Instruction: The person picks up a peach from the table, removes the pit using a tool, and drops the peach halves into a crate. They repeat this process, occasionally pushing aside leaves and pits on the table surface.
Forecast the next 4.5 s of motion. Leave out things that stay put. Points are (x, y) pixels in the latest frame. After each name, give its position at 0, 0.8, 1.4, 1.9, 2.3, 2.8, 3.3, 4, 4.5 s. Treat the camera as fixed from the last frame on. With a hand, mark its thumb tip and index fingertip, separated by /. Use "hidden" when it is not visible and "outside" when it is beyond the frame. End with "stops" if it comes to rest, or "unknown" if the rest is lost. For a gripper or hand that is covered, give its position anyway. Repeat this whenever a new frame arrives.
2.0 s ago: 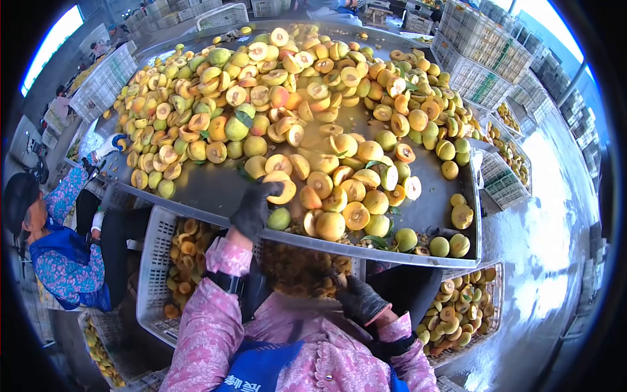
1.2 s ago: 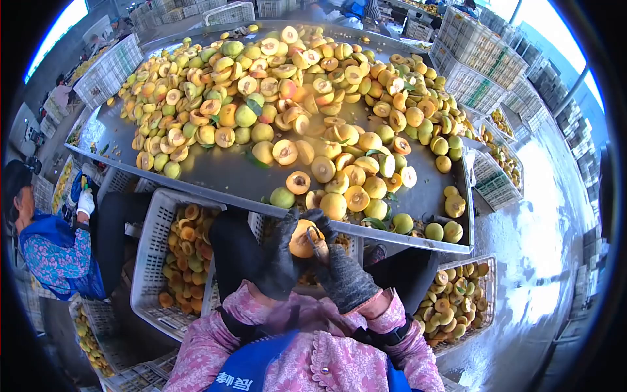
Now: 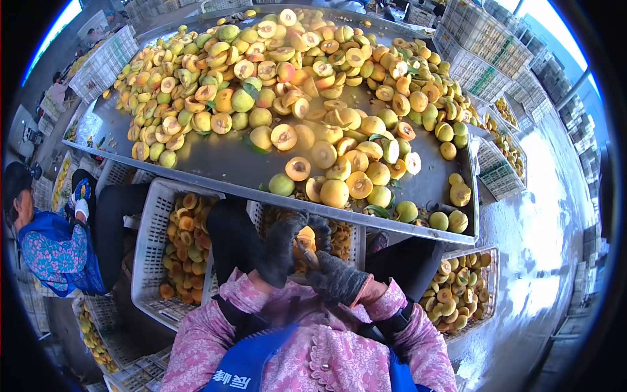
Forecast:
wooden-handled pitting tool: (308, 256) (328, 262) (340, 255) (322, 230) (325, 235) (317, 238) (313, 244) (315, 244) (328, 245)
yellow peach half: (284, 137) (284, 137) (292, 145) (300, 209) (311, 226) (312, 227) (312, 229) (316, 226) (245, 220)
left hand: (304, 223)/(317, 224) (218, 208)/(218, 205) (293, 146)/(288, 134) (300, 209)/(309, 193) (300, 202)/(323, 199) (307, 213)/(318, 206) (311, 232)/(312, 213) (305, 210)/(323, 206) (249, 209)/(242, 191)
right hand: (310, 282)/(301, 266) (328, 281)/(329, 273) (337, 272)/(335, 263) (320, 257)/(320, 246) (323, 255)/(318, 227) (308, 264)/(308, 249) (314, 264)/(311, 255) (319, 261)/(309, 259) (324, 268)/(321, 262)

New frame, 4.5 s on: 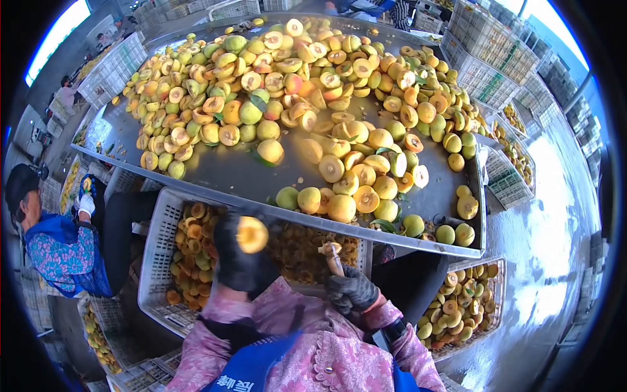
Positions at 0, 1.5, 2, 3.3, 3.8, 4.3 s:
wooden-handled pitting tool: (333, 260) (346, 258) (354, 250) (325, 254) (316, 259) (315, 259)
yellow peach half: (270, 152) (313, 177) (294, 175) (319, 242) (316, 248) (312, 246)
left hand: (255, 225)/(248, 207) (302, 159)/(296, 153) (291, 166)/(309, 164) (312, 223)/(331, 220) (316, 239)/(327, 234) (309, 241)/(315, 232)
right hand: (329, 283)/(326, 276) (340, 280)/(341, 273) (347, 281)/(346, 263) (321, 277)/(315, 267) (319, 281)/(317, 281) (316, 279)/(315, 274)

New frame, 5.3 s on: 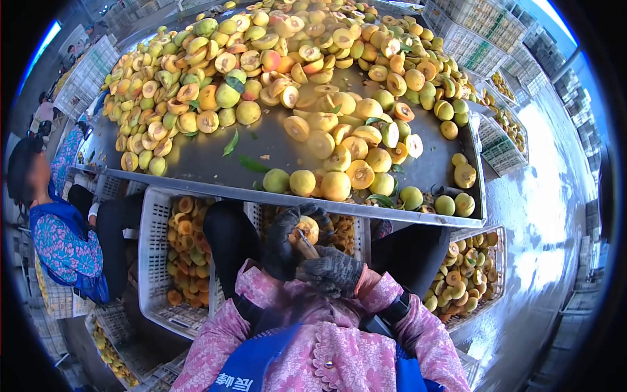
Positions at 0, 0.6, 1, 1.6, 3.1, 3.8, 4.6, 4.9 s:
wooden-handled pitting tool: (306, 248) (329, 235) (339, 236) (352, 238) (355, 235) (325, 223) (317, 238) (315, 241)
yellow peach half: (306, 230) (244, 234) hidden hidden hidden hidden hidden hidden
yellow peach half: (296, 127) (296, 127) (296, 127) (304, 141) (297, 190) (314, 217) (313, 222) (314, 225)
left hand: (300, 221)/(311, 224) (232, 221)/(241, 209) (214, 176)/(206, 157) (286, 146)/(287, 130) (278, 167)/(305, 162) (297, 198)/(319, 189) (309, 212)/(319, 205) (312, 220)/(311, 207)
right hand: (305, 265)/(301, 264) (321, 256)/(325, 242) (337, 274)/(328, 265) (352, 257)/(347, 251) (350, 263)/(347, 246) (326, 253)/(318, 214) (320, 267)/(311, 247) (318, 271)/(309, 252)

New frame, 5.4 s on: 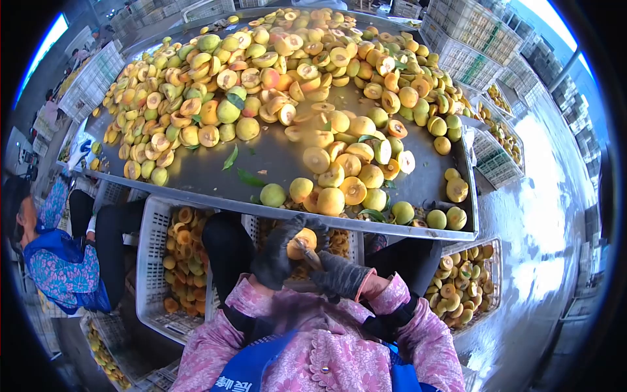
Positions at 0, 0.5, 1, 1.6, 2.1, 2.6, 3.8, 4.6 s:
wooden-handled pitting tool: (310, 255) (303, 258) (324, 265) (326, 256) (328, 245) (321, 240) (303, 251) (295, 253)
yellow peach half: (302, 243) (302, 239) (202, 241) hidden hidden hidden hidden hidden
peach half with reddish pit: (301, 189) (301, 189) (301, 189) (321, 158) (307, 232) (317, 236) (298, 239) (289, 240)
left hand: (302, 239)/(305, 226) (298, 231)/(309, 224) (201, 226)/(202, 215) (317, 179)/(317, 170) (313, 220)/(321, 204) (303, 223)/(319, 211) (297, 232)/(302, 227) (296, 238)/(293, 230)
right hand: (313, 282)/(303, 266) (305, 279)/(298, 271) (323, 289)/(319, 281) (339, 280)/(334, 265) (330, 271)/(324, 257) (318, 267)/(322, 249) (301, 277)/(301, 270) (286, 275)/(294, 265)

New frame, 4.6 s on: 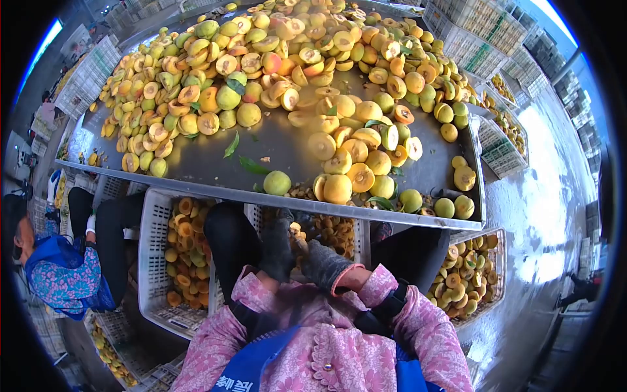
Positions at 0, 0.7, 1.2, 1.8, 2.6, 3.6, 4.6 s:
wooden-handled pitting tool: (301, 243) (305, 248) (321, 261) (335, 258) (354, 252) (359, 216) (337, 235)
green peach half: (277, 183) (277, 183) (277, 183) (277, 183) (288, 169) (316, 233) (324, 244)
left hand: (302, 228)/(299, 219) (297, 223)/(310, 228) (291, 223)/(301, 222) (275, 182)/(262, 168) (288, 164)/(299, 154) (322, 224)/(329, 207) (342, 253)/(341, 225)
right hand: (292, 267)/(300, 256) (310, 272)/(300, 263) (326, 276)/(316, 268) (334, 276)/(336, 263) (350, 267)/(351, 263) (347, 228)/(347, 222) (329, 250)/(334, 228)

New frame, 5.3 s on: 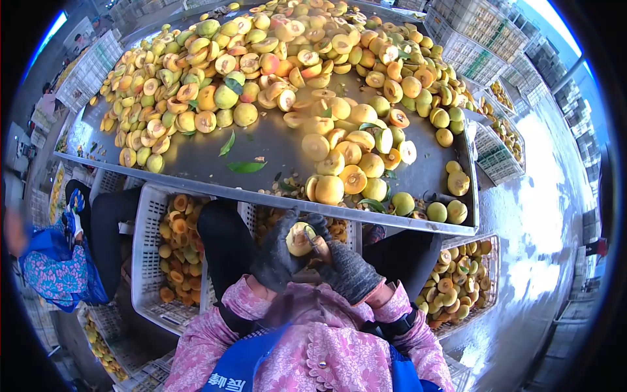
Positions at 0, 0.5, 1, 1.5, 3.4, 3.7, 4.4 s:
wooden-handled pitting tool: (318, 245) (316, 243) (310, 250) (307, 255) (298, 253) (318, 247) (341, 250)
green peach half: (300, 239) (303, 238) (303, 238) (301, 241) (294, 237) (266, 238) hidden
left hand: (319, 238)/(317, 220) (319, 231)/(318, 219) (309, 228)/(313, 223) (299, 234)/(309, 225) (284, 215)/(302, 219) (264, 221)/(274, 217) (320, 185)/(325, 172)
right hand: (321, 267)/(317, 241) (317, 264)/(309, 231) (312, 273)/(305, 242) (308, 276)/(305, 259) (297, 279)/(290, 274) (315, 272)/(314, 270) (333, 270)/(335, 269)

